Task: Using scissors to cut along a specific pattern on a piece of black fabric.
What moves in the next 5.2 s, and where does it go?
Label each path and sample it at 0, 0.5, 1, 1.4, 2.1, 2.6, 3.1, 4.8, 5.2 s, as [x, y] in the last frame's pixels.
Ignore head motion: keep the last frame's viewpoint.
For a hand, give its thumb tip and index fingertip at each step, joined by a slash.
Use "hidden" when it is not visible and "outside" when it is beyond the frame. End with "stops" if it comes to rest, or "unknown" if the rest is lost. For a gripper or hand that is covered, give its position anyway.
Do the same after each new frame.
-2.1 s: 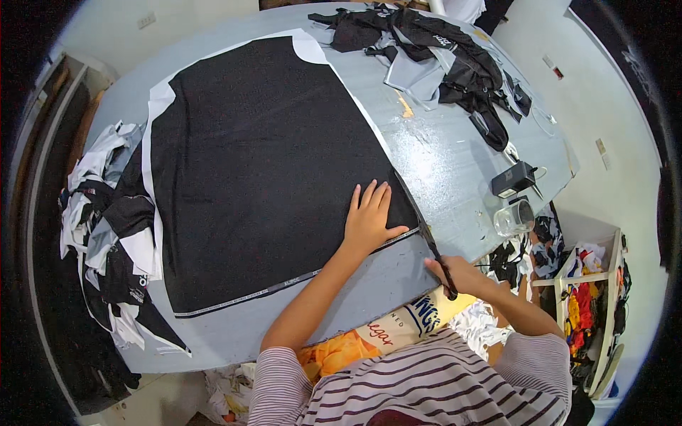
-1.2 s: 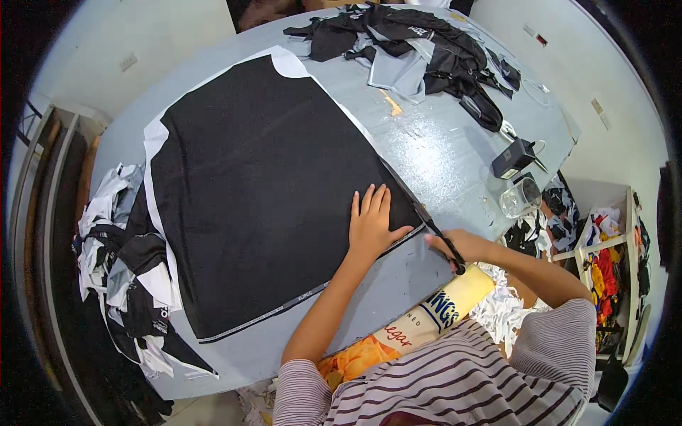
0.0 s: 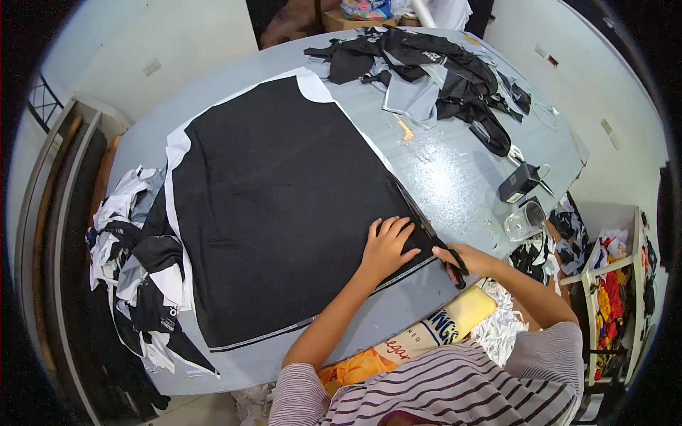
large black scissors: [433, 236] [433, 235] [427, 223] [428, 222] [423, 216] [428, 212] [435, 223] [417, 205] [413, 200]
right hand: [434, 250]/[446, 268] [431, 250]/[446, 266] [425, 239]/[445, 261] [425, 236]/[451, 261] [422, 233]/[445, 256] [434, 224]/[447, 249] [447, 233]/[457, 253] [417, 215]/[436, 239] [412, 216]/[430, 233]

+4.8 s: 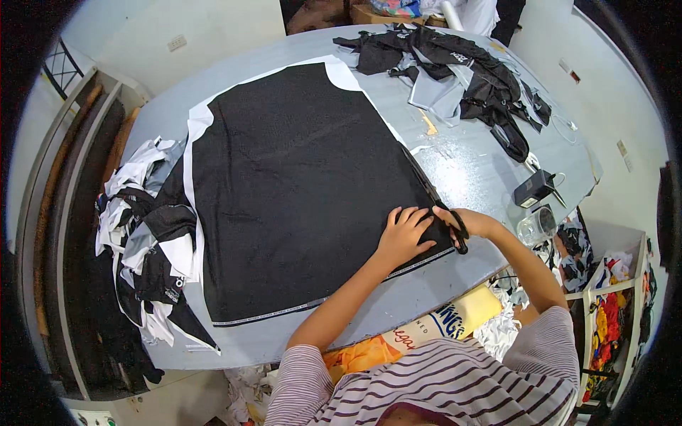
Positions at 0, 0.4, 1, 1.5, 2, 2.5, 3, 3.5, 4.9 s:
large black scissors: [435, 198] [431, 193] [426, 182] [419, 170] [415, 162] [412, 155] [406, 147] [402, 140] [394, 126]
right hand: [434, 207]/[450, 234] [430, 208]/[444, 227] [423, 193]/[442, 220] [414, 179]/[435, 208] [409, 170]/[430, 196] [403, 163]/[426, 187] [400, 155]/[421, 179] [392, 149]/[414, 172] [381, 132]/[403, 150]

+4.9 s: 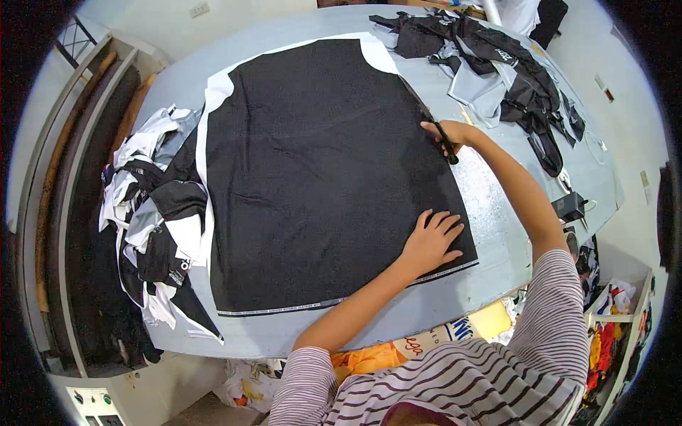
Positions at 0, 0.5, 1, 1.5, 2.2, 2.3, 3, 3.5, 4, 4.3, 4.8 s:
large black scissors: [430, 117] [426, 106] [437, 119] [506, 212] [501, 244] [503, 243] [482, 288] [477, 270] [476, 269] [476, 272] [470, 272]
black fabric panel with white border: [327, 171] [327, 169] [326, 165] [332, 205] [332, 218] [330, 223] [324, 215] [322, 215] stops
left hand: [458, 254]/[459, 226] [460, 252]/[461, 224] [457, 253]/[458, 219] [409, 342]/[417, 319] [384, 318]/[381, 286] [383, 317]/[381, 286] [422, 257]/[411, 198] [426, 255]/[412, 192] unknown
right hand: [417, 122]/[437, 143] [414, 111]/[433, 134] [428, 124]/[437, 140] [499, 229]/[501, 245] [498, 264]/[490, 275] [499, 268]/[492, 277] [497, 325]/[497, 324] [491, 299]/[499, 301] [490, 298]/[500, 301] [490, 300]/[501, 304] [482, 302]/[491, 309]

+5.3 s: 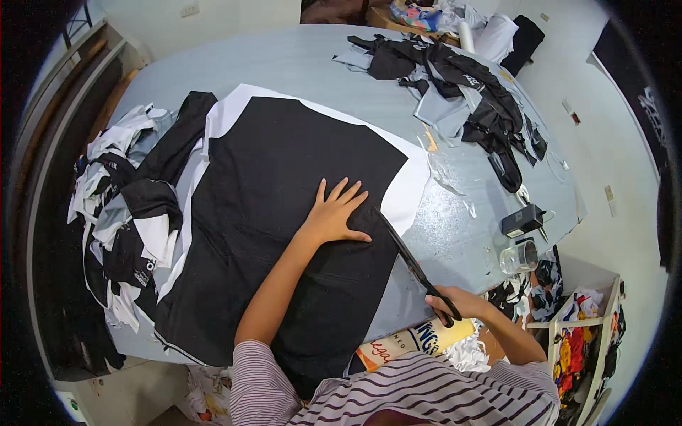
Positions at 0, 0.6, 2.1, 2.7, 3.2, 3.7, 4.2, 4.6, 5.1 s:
large black scissors: [417, 272] [416, 276] [411, 266] [409, 263] [410, 260] [407, 254] [405, 250] [410, 248] [405, 240]
right hand: [424, 300]/[436, 307] [422, 305]/[434, 317] [416, 292]/[426, 307] [410, 290]/[424, 305] [412, 287]/[427, 305] [408, 281]/[422, 297] [405, 276]/[418, 295] [410, 276]/[423, 296] [406, 265]/[420, 287]

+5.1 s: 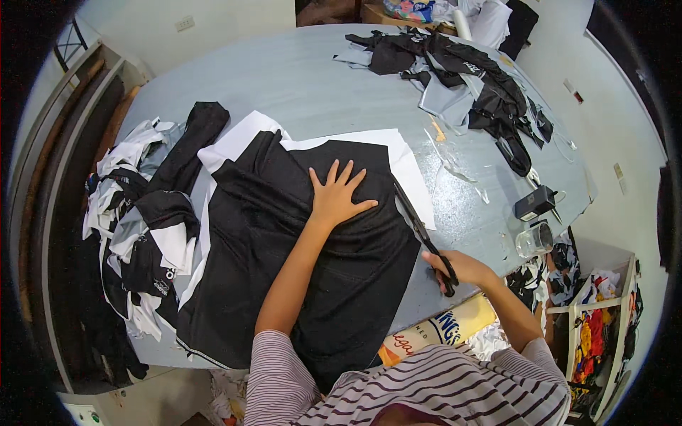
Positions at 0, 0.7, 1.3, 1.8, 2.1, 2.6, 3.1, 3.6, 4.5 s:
large black scissors: [421, 231] [421, 223] [415, 213] [413, 208] [413, 207] [407, 207] [406, 208] stops
right hand: [424, 255]/[439, 276] [422, 245]/[435, 265] [413, 233]/[426, 255] [411, 227]/[426, 249] [413, 224]/[428, 254] [406, 220]/[418, 253] [407, 220]/[412, 248] [413, 217]/[407, 243] [405, 221]/[407, 247]

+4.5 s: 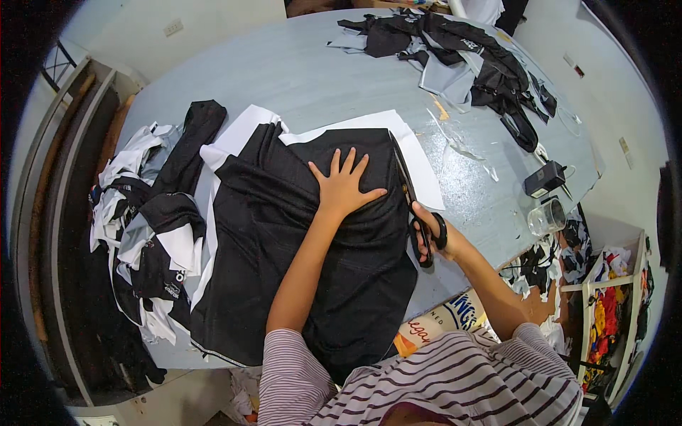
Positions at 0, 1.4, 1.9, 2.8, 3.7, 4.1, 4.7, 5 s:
large black scissors: [410, 192] [405, 169] [444, 216] [469, 264] [466, 259] [469, 258] [465, 254] [463, 254]
black fabric panel with white border: hidden [305, 228] [304, 234] [312, 241] [305, 237] stops
right hand: [415, 203]/[418, 230] [411, 177]/[413, 203] [451, 234]/[451, 252] [486, 293]/[488, 301] [480, 293]/[482, 297] [481, 289]/[486, 293] [478, 285]/[485, 293] [473, 285]/[483, 293]

